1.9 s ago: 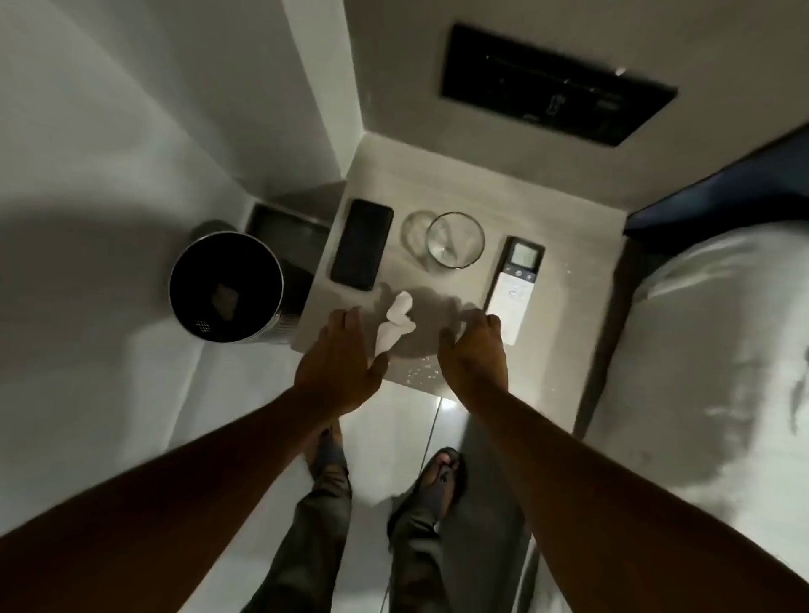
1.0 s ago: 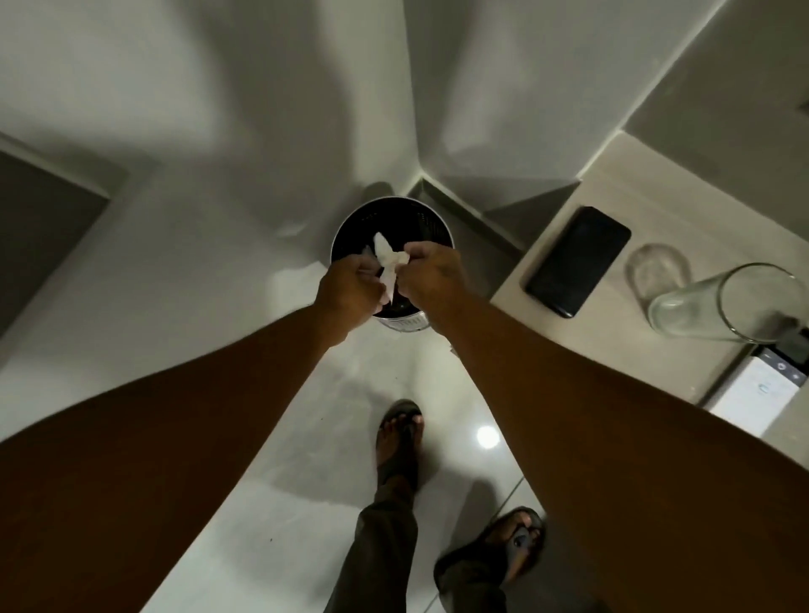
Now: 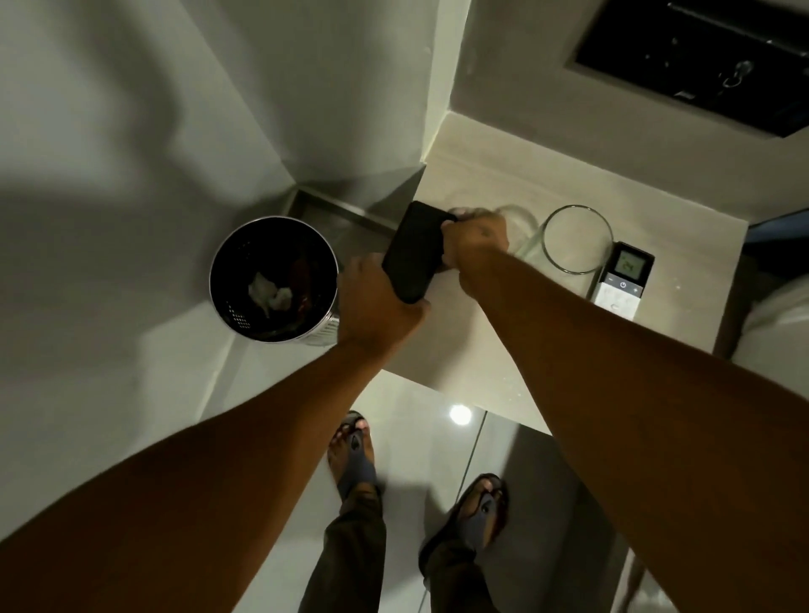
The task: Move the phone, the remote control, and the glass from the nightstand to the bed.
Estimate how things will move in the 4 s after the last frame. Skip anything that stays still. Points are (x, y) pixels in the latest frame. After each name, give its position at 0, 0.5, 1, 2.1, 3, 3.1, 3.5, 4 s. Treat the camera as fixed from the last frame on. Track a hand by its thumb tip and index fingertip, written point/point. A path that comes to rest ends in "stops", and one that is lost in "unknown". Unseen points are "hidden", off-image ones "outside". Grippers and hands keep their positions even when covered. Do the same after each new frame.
black phone: (416, 250) (640, 416) outside hidden outside stops
white and black remote control: (619, 293) (619, 293) (619, 293) (603, 298) outside outside outside outside
left hand: (421, 297)/(394, 281) (638, 497)/(613, 400) outside (609, 357)/(571, 316) outside outside outside (539, 312)/(504, 250)
right hand: (442, 233)/(444, 226) (734, 426)/(735, 421) outside (633, 264)/(630, 242) outside outside outside (575, 312)/(588, 283)

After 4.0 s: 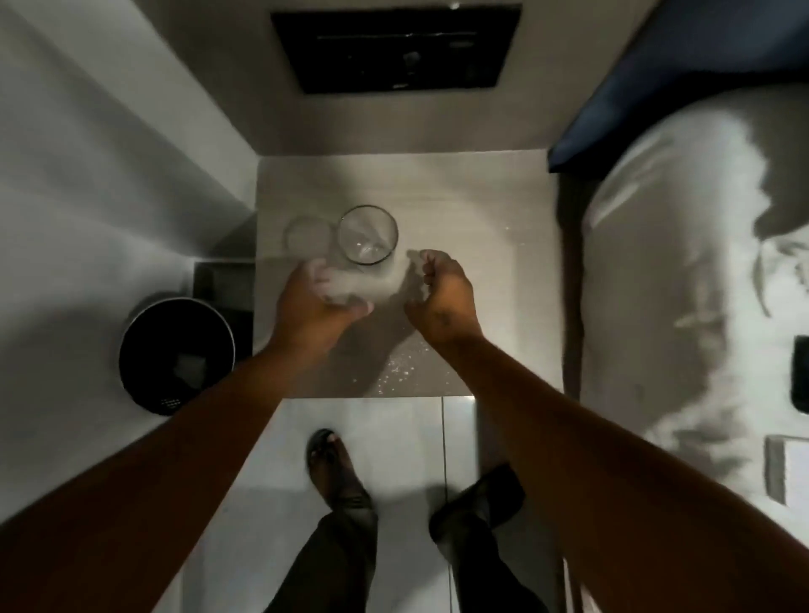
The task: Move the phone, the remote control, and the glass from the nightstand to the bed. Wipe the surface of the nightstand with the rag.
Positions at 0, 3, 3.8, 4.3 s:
orange-red rag: hidden (607, 383) (515, 326) (497, 207)
left hand: (374, 303)/(333, 261) (620, 345)/(622, 320) (359, 311)/(335, 274) (344, 319)/(324, 272)
right hand: (409, 289)/(415, 260) (649, 469)/(638, 435) (485, 340)/(506, 298) (460, 222)/(480, 189)

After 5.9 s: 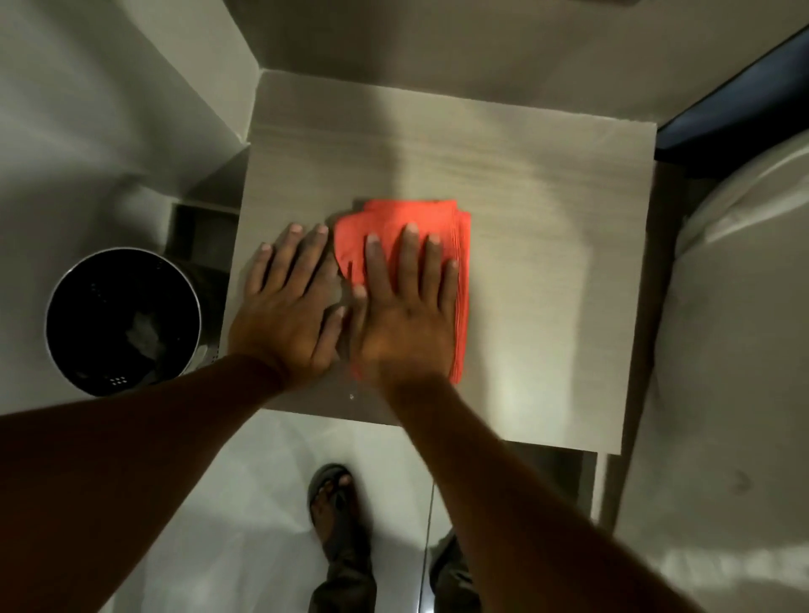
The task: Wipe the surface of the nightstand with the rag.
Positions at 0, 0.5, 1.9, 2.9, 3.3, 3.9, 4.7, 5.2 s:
orange-red rag: (404, 281) (550, 199) (623, 179) (542, 164) (376, 137) (436, 149) (441, 238) (436, 248)
left hand: (340, 302)/(326, 242) (342, 305)/(328, 243) (341, 306)/(327, 245) (336, 316)/(317, 255) (337, 317)/(320, 255) (333, 314)/(320, 253) (329, 314)/(315, 250) (353, 289)/(315, 228)
right hand: (365, 290)/(383, 243) (497, 191)/(526, 154) (587, 160)/(622, 130) (497, 149)/(531, 116) (321, 129)/(358, 94) (425, 147)/(443, 108) (431, 214)/(460, 177) (554, 240)/(575, 197)

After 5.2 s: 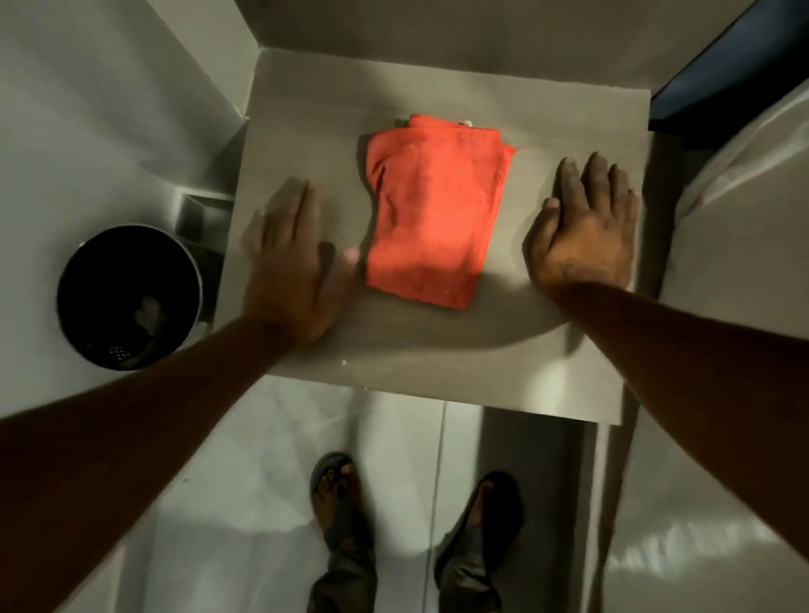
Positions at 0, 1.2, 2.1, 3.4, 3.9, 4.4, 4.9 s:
orange-red rag: (434, 211) (326, 177) (424, 298) (448, 242) (621, 205) (527, 164) (500, 254)
left hand: (351, 250)/(315, 193) (374, 175)/(364, 117) (464, 332)/(482, 270) (358, 237)/(342, 185) stops
right hand: (555, 205)/(577, 162) (563, 202)/(585, 156) (561, 199)/(583, 152) (463, 215)/(497, 169) (566, 239)/(592, 197) (481, 181)/(503, 134) (446, 273)/(464, 228)

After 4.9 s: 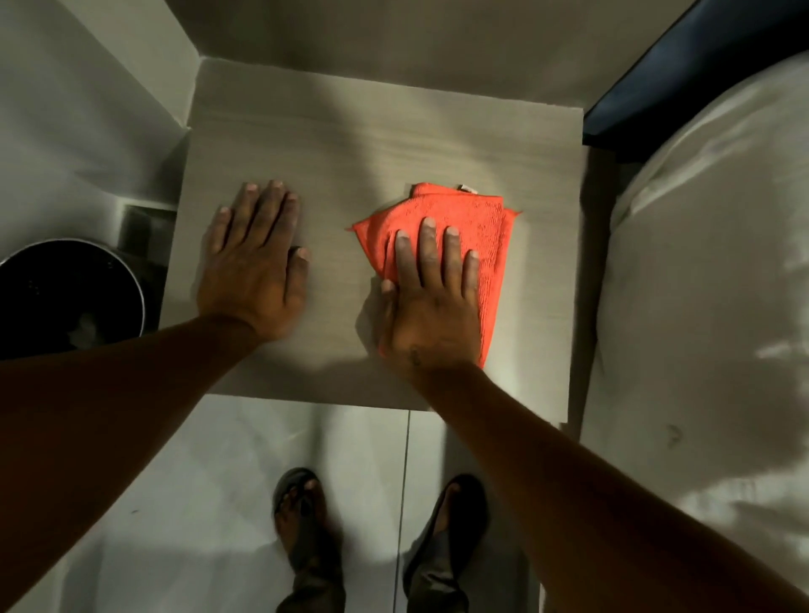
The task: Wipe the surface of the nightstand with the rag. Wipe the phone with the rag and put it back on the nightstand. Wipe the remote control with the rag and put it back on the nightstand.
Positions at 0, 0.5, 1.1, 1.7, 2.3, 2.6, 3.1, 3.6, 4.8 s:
black phone: hidden outside outside (460, 300) (346, 269) (387, 352) (394, 356) (281, 220) (243, 202)
orange-red rag: (442, 265) (502, 305) (502, 305) (502, 305) (383, 354) (390, 260) (381, 264) (454, 335) (497, 336)
left hand: (302, 250)/(285, 198) (403, 266)/(360, 226) outside (426, 239)/(503, 260) (326, 251)/(382, 273) (366, 288)/(415, 290) (378, 302)/(420, 295) (326, 253)/(297, 218) (552, 341)/(514, 269)
right hand: (393, 285)/(409, 240) (566, 309)/(580, 267) outside (544, 180)/(525, 214) (383, 327)/(394, 285) (390, 241)/(403, 205) (384, 235)/(398, 201) (430, 312)/(457, 275) (714, 324)/(716, 284)

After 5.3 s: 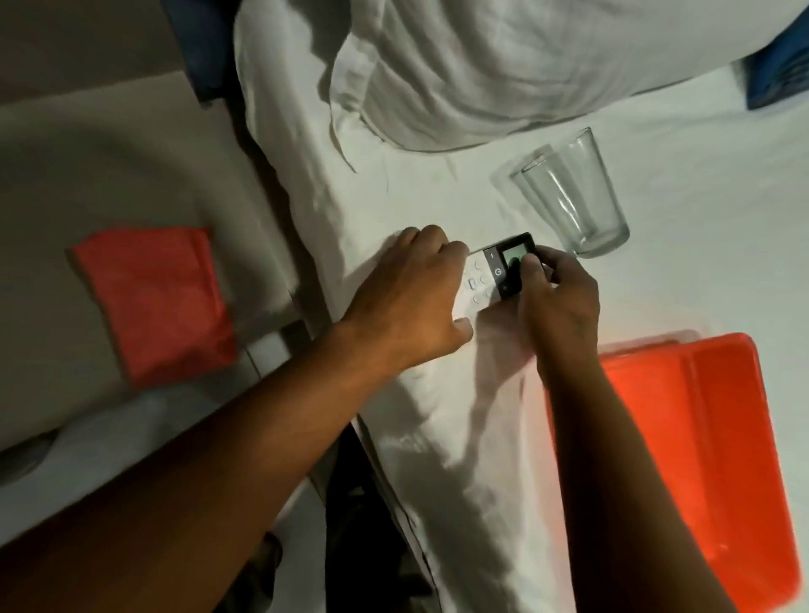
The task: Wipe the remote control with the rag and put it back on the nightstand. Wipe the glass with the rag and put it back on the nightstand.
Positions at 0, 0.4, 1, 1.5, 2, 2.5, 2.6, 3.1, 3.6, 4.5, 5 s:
white and black remote control: (478, 281) (146, 313) outside outside (22, 286) (1, 261) (3, 266) (11, 283) stops
clear drinking glass: (575, 196) (575, 196) (575, 196) (575, 196) (575, 196) (575, 196) (575, 196) (575, 196) (575, 196) (44, 272) (33, 319)
orange-red rag: (158, 303) (158, 303) (108, 331) (30, 353) (64, 371) (161, 295) (167, 296) (166, 294) (164, 300) (164, 300) (82, 305)
left hand: (467, 321)/(458, 263) (117, 271)/(217, 282) outside/(47, 319) (23, 333)/(63, 314) (9, 307)/(72, 294) (45, 269)/(4, 282) (45, 270)/(13, 288) (74, 280)/outside (551, 226)/(533, 202) outside/(51, 233) outside/(3, 311)
right hand: (533, 261)/(525, 255) (220, 206)/(208, 220) (65, 307)/(66, 274) outside outside (107, 261)/(132, 239) (119, 265)/(134, 243) (153, 251)/(161, 224) (588, 240)/(640, 186) (139, 299)/(129, 251) (40, 288)/(47, 246)

